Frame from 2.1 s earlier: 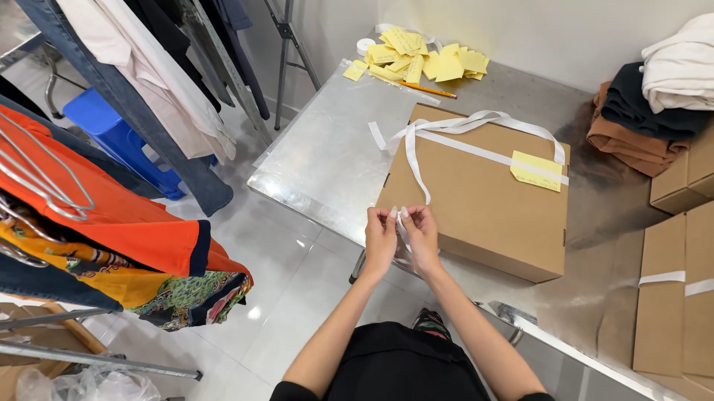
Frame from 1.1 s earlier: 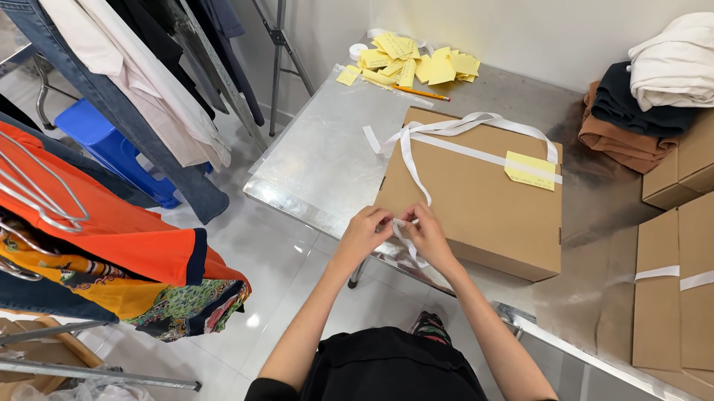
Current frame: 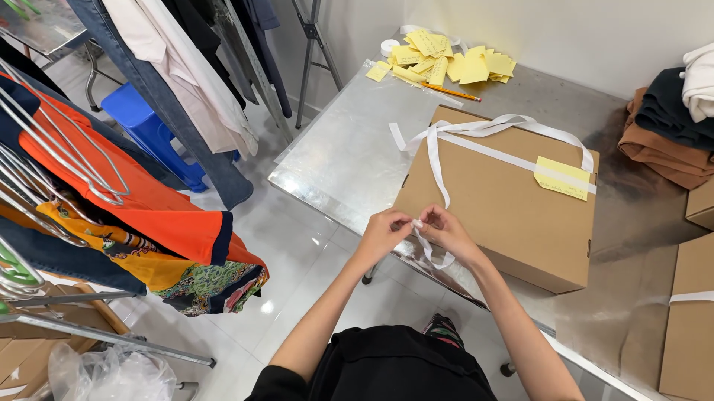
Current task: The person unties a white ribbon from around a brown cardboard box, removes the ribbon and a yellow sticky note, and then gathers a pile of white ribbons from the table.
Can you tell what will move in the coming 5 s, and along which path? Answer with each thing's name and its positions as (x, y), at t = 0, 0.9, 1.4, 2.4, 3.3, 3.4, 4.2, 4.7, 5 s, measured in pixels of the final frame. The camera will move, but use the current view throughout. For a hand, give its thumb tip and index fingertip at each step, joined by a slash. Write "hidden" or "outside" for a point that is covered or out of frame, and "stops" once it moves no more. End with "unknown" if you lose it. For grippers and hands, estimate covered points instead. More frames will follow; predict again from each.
long knotted white ribbon: (444, 198) (440, 200) (433, 200) (415, 203) (450, 211) (442, 209) (450, 214) (457, 205) (461, 210)
left hand: (413, 226)/(415, 222) (405, 224)/(409, 218) (405, 220)/(408, 218) (405, 214)/(405, 217) (436, 218)/(430, 224) (425, 194)/(422, 202) (443, 215)/(443, 216) (436, 209)/(435, 210) (418, 196)/(418, 201)
right hand: (413, 227)/(420, 221) (416, 219)/(416, 220) (415, 219)/(421, 218) (423, 212)/(426, 212) (473, 204)/(474, 198) (456, 213)/(459, 204) (460, 201)/(455, 205) (514, 188)/(504, 174) (528, 197)/(536, 184)

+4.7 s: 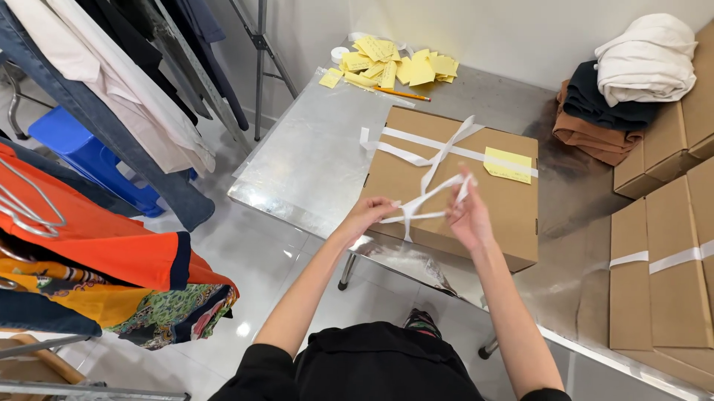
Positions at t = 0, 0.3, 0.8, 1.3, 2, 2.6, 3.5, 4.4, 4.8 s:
long knotted white ribbon: (419, 200) (425, 205) (429, 203) (434, 206) (427, 213) (425, 180) (399, 169) (352, 193) (342, 194)
left hand: (401, 206)/(399, 208) (383, 196)/(383, 201) (377, 199)/(375, 198) (383, 209)/(367, 218) (371, 167)/(377, 170) (353, 167)/(361, 138) (384, 175)/(377, 174) (330, 178)/(326, 181) (333, 165)/(327, 172)
right hand: (469, 179)/(460, 167) (483, 186)/(489, 173) (504, 177)/(494, 174) (489, 186)/(520, 169) (482, 192)/(505, 168) (454, 183)/(458, 167) (370, 204)/(375, 172) (399, 197)/(416, 174) (355, 179)/(346, 151)

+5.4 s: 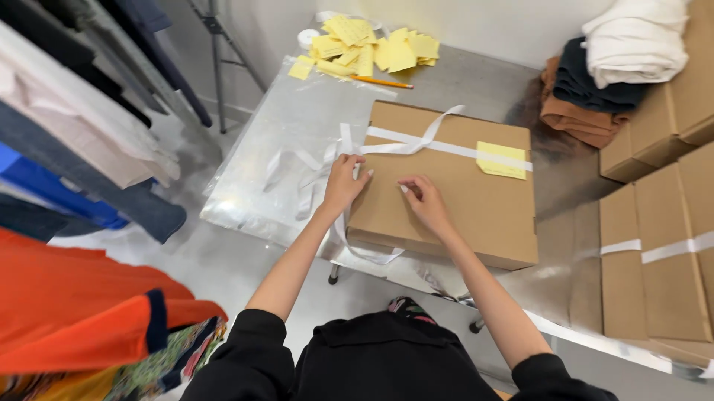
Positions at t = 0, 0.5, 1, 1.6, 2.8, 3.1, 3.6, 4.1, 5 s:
brown cardboard box: (444, 184) (444, 184) (444, 184) (444, 184) (444, 184) (444, 184) (444, 184) (444, 184) (440, 167)
short white ribbon: (406, 147) (410, 127) (341, 111) stops
white ribbon loop: (450, 148) (450, 148) (450, 148) (443, 144) (446, 117) (448, 106) (449, 104) (403, 104) (399, 112)
left hand: (371, 173)/(364, 162) (381, 140)/(376, 143) (350, 132)/(329, 121) (385, 145)/(363, 131) (382, 109)/(378, 101) (385, 95)/(380, 92) (381, 87)/(378, 96) (362, 90)/(367, 106) (398, 85)/(375, 117)
right hand: (404, 190)/(397, 181) (445, 180)/(443, 174) (442, 177)/(439, 171) (439, 172)/(436, 161) (524, 132)/(517, 138) (520, 121)/(513, 122) (527, 112)/(515, 118) (531, 117)/(512, 136) (526, 104)/(511, 138)

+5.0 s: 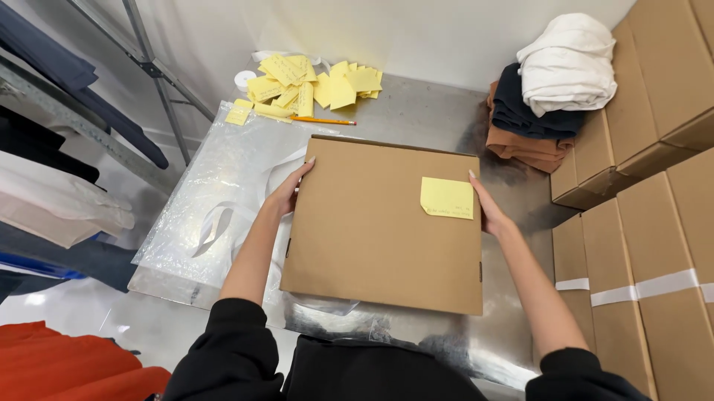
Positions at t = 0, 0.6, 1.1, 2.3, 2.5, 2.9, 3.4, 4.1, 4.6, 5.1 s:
brown cardboard box: (385, 225) (437, 181) (450, 193) (459, 246) (467, 254) (466, 253) (436, 242) (440, 218) (465, 173) (470, 169)
long knotted white ribbon: (225, 221) (225, 221) (225, 221) (225, 221) (225, 221) (249, 239) (242, 232) stops
white ribbon loop: (341, 167) (331, 187) stops
yellow sticky note: (447, 198) (447, 198) (447, 198) (447, 198) (447, 198) (447, 198) (447, 198) (447, 198) (447, 198) (512, 219)
left hand: (320, 152)/(311, 177) (346, 130)/(336, 102) (345, 224)/(333, 138) (340, 276)/(344, 262) (353, 280)/(348, 264) (350, 248)/(348, 248) (307, 197)/(294, 190) (343, 262)/(340, 208) (377, 181)/(335, 130) (383, 172)/(338, 134)
right hand: (460, 164)/(456, 189) (576, 154)/(572, 141) (540, 265)/(593, 196) (563, 301)/(550, 289) (569, 309)/(556, 301) (572, 304)/(560, 297) (528, 276)/(517, 272) (563, 237)/(537, 247) (524, 246)/(524, 238) (509, 225)/(498, 228)

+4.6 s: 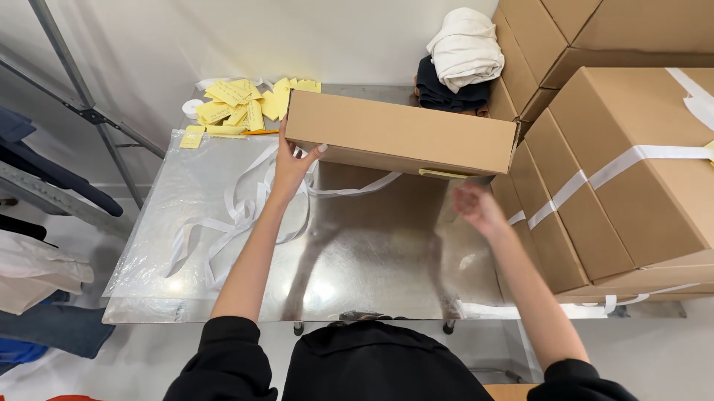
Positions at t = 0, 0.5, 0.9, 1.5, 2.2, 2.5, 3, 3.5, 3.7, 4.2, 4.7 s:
brown cardboard box: (402, 134) (405, 129) (402, 131) (398, 130) (375, 185) (370, 207) (380, 229) (389, 227) stops
yellow sticky note: (443, 174) (450, 168) (449, 174) (439, 184) (444, 171) (427, 206) (416, 208) (373, 199) (347, 187) (289, 144) (236, 110)
left hand: (328, 144)/(285, 110) (332, 134)/(288, 114) (329, 135)/(281, 113) (328, 135)/(298, 113) (268, 161)/(294, 173) (271, 186)/(296, 208) (304, 223)/(298, 246) (295, 197)/(295, 201) (303, 175)/(308, 184) (273, 152)/(269, 145) (226, 118)/(222, 118)
right hand: (464, 188)/(464, 184) (443, 164)/(437, 172) (457, 173)/(452, 181) (451, 186)/(453, 194) (463, 176)/(465, 191) (444, 203)/(451, 213) (425, 201)/(423, 201) (382, 193)/(381, 189) (357, 190)/(359, 183) (305, 152)/(297, 134) (281, 107)/(279, 104)

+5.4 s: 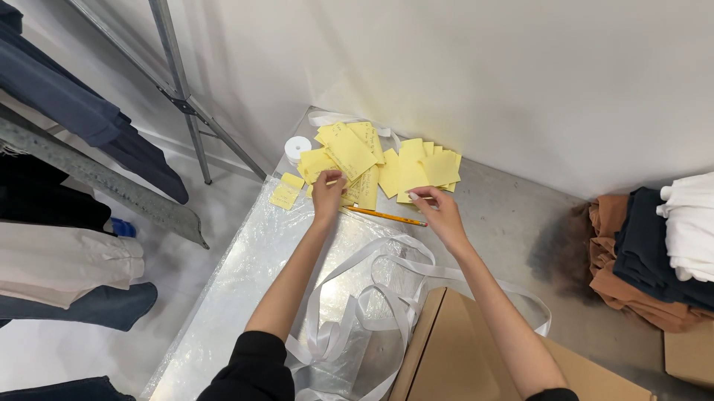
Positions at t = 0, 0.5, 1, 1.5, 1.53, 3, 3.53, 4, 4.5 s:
left hand: (345, 178)/(340, 172) (345, 181)/(344, 179) (348, 183)/(347, 181) (362, 230)/(365, 230) (364, 237)/(367, 237) outside outside outside outside
right hand: (411, 197)/(409, 191) (425, 185)/(420, 186) (433, 191)/(428, 190) (514, 287)/(507, 284) (518, 299)/(511, 295) outside outside outside outside

